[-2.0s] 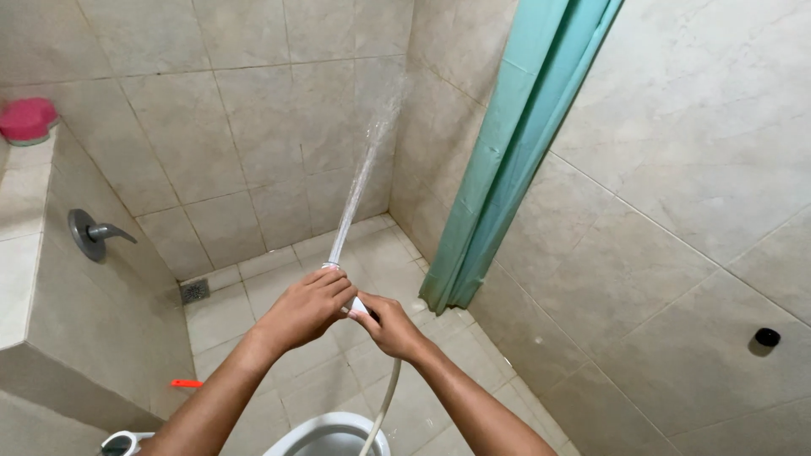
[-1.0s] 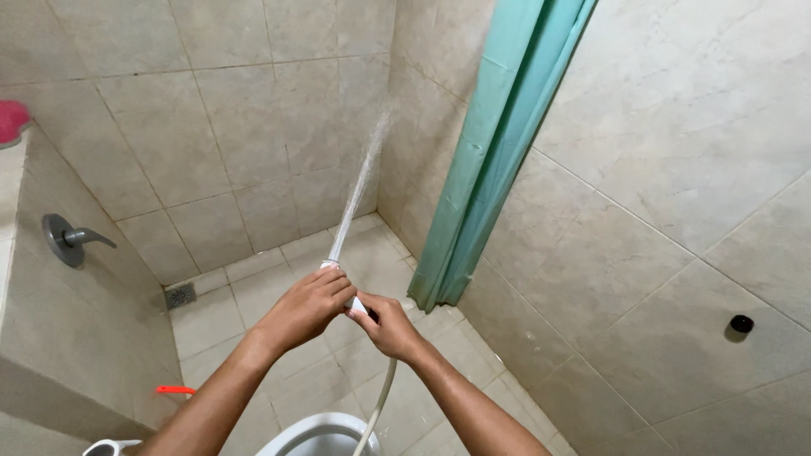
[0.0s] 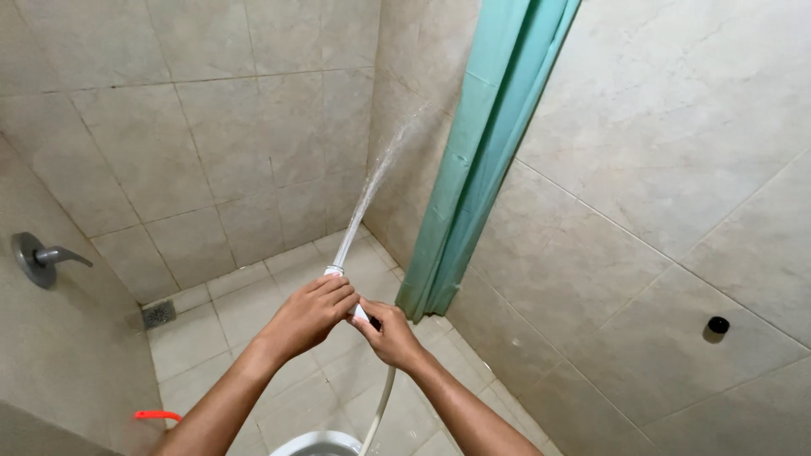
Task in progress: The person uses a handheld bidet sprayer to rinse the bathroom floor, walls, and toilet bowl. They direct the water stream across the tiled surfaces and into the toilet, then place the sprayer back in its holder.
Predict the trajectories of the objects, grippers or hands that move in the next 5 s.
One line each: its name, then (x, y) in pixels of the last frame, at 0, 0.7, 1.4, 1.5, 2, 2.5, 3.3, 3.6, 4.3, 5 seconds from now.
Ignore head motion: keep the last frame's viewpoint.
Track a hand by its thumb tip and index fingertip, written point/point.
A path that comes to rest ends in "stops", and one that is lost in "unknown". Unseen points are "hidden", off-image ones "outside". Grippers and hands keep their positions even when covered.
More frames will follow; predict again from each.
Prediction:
white handheld bidet sprayer: (355, 304) (309, 303) (276, 289) (272, 287) (250, 285) (228, 290) (218, 305) (220, 311) (230, 328) (225, 336)
left hand: (344, 311)/(351, 298) (302, 314)/(315, 278) (278, 305)/(273, 249) (276, 302)/(268, 246) (252, 300)/(240, 246) (231, 304)/(215, 252) (234, 316)/(201, 263) (236, 321)/(205, 272) (210, 316)/(206, 322) (207, 325)/(201, 330)
right hand: (351, 318)/(350, 304) (307, 317)/(310, 310) (278, 302)/(279, 299) (276, 299)/(274, 296) (254, 298)/(250, 294) (233, 302)/(223, 299) (225, 320)/(211, 318) (229, 324)/(215, 321) (234, 345)/(225, 332) (225, 354)/(230, 348)

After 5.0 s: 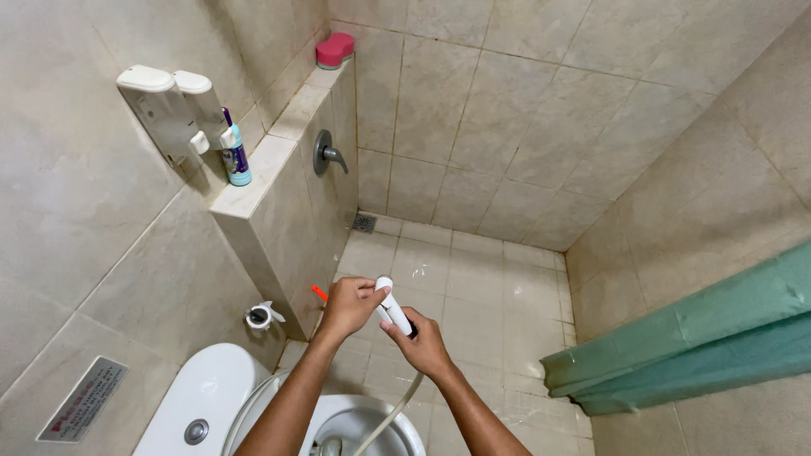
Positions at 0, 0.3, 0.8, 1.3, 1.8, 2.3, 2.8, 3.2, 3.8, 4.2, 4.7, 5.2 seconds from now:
white handheld bidet sprayer: (393, 308) (397, 307) (402, 299) (399, 294) (403, 293) (414, 286) (422, 276) (403, 269) (358, 266) (343, 265) (328, 267) (327, 269)
left hand: (387, 289)/(381, 287) (394, 291)/(384, 283) (400, 285)/(390, 274) (398, 281)/(390, 269) (401, 280)/(395, 268) (412, 275)/(407, 260) (422, 267)/(412, 248) (401, 261)/(390, 243) (353, 259)/(341, 242) (337, 258)/(323, 242) (322, 261)/(307, 245) (320, 262)/(306, 247)
right hand: (383, 325)/(390, 321) (384, 322)/(392, 317) (386, 314)/(391, 301) (386, 310)/(392, 299) (389, 309)/(395, 299) (399, 303)/(404, 292) (408, 292)/(414, 282) (389, 288)/(395, 278) (348, 290)/(356, 278) (334, 290)/(343, 278) (322, 293)/(329, 281) (320, 295)/(326, 281)

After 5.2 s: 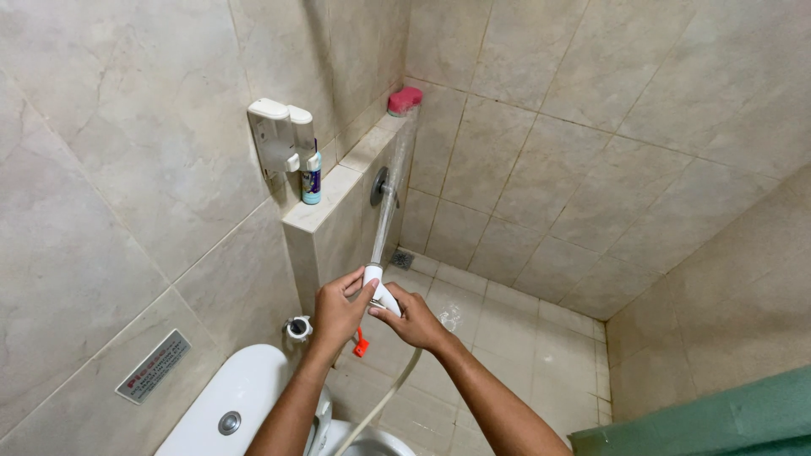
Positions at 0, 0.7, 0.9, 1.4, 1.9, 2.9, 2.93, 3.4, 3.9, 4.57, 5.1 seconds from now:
white handheld bidet sprayer: (379, 289) (374, 284) (374, 282) (375, 280) (402, 280) (469, 311) (470, 312) (488, 317) (491, 333) (460, 340) (429, 331)
left hand: (375, 281)/(362, 267) (371, 278)/(358, 262) (370, 276)/(357, 261) (371, 274)/(359, 259) (399, 272)/(388, 256) (469, 301)/(462, 284) (471, 302)/(463, 284) (491, 306)/(485, 290) (494, 331)/(491, 308) (462, 339)/(459, 318) (431, 330)/(424, 310)
right hand: (369, 312)/(376, 301) (366, 308)/(372, 294) (367, 306)/(371, 292) (368, 304)/(373, 291) (391, 301)/(397, 289) (453, 325)/(461, 323) (455, 326)/(462, 323) (473, 328)/(477, 326) (479, 345)/(480, 340) (454, 357)/(452, 337) (428, 349)/(424, 326)

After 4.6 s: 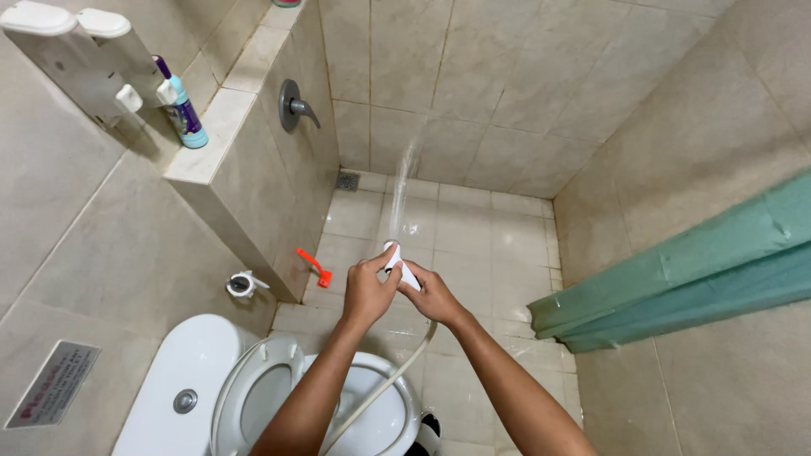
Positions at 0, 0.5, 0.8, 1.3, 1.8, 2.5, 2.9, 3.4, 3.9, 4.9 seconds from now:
white handheld bidet sprayer: (399, 265) (367, 263) (361, 260) (364, 259) (368, 264) (377, 270) (377, 272) (386, 275) (406, 273) (466, 287)
left hand: (399, 265)/(393, 243) (366, 262)/(356, 242) (359, 257)/(347, 239) (361, 256)/(349, 239) (365, 260)/(354, 245) (375, 274)/(363, 251) (377, 276)/(365, 252) (387, 279)/(374, 252) (403, 286)/(397, 250) (464, 293)/(463, 263)
right hand: (396, 283)/(392, 262) (368, 281)/(361, 257) (361, 278)/(353, 255) (365, 275)/(355, 255) (369, 281)/(360, 261) (377, 286)/(369, 267) (377, 287)/(368, 268) (384, 290)/(378, 271) (403, 288)/(400, 267) (458, 300)/(461, 280)

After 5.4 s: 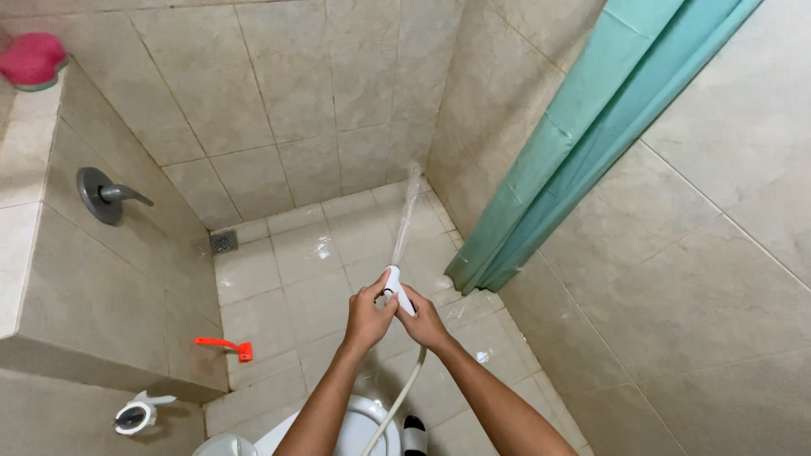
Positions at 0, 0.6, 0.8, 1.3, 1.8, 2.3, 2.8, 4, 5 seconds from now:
white handheld bidet sprayer: (398, 289) (395, 290) (387, 291) (353, 298) (311, 313) (274, 334) (242, 339) (157, 335) (92, 405)
left hand: (396, 296)/(388, 267) (393, 298)/(386, 267) (385, 300)/(376, 269) (352, 309)/(338, 279) (312, 326)/(294, 296) (278, 346)/(255, 319) (247, 349)/(218, 329) (169, 344)/(122, 336) (105, 411)/(49, 413)
right hand: (393, 304)/(390, 285) (391, 306)/(388, 287) (383, 309)/(381, 288) (351, 316)/(346, 295) (311, 333)/(304, 311) (274, 354)/(267, 331) (246, 359)/(233, 336) (171, 351)/(143, 333) (116, 416)/(82, 406)

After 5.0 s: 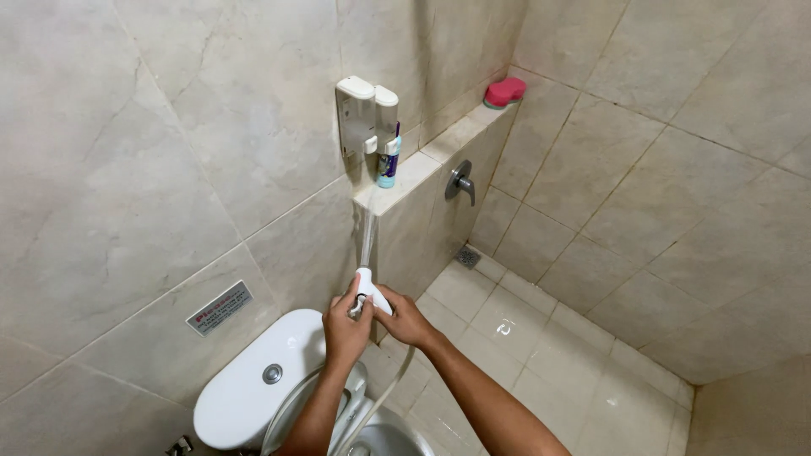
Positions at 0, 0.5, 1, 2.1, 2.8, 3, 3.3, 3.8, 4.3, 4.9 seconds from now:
white handheld bidet sprayer: (370, 290) (367, 287) (364, 282) (362, 280) (370, 288) (378, 289) (395, 288) (434, 300) (456, 311) (460, 343)
left hand: (370, 299)/(357, 273) (367, 296)/(355, 271) (363, 291)/(353, 264) (359, 287)/(350, 261) (368, 295)/(358, 269) (375, 295)/(367, 269) (391, 296)/(384, 270) (431, 306)/(426, 279) (453, 318)/(449, 291) (460, 347)/(451, 323)
right hand: (370, 308)/(366, 285) (365, 304)/(362, 285) (362, 299)/(360, 278) (356, 294)/(354, 280) (364, 305)/(363, 287) (372, 304)/(372, 284) (389, 304)/(388, 283) (427, 314)/(428, 297) (448, 325)/(448, 306) (456, 354)/(450, 347)

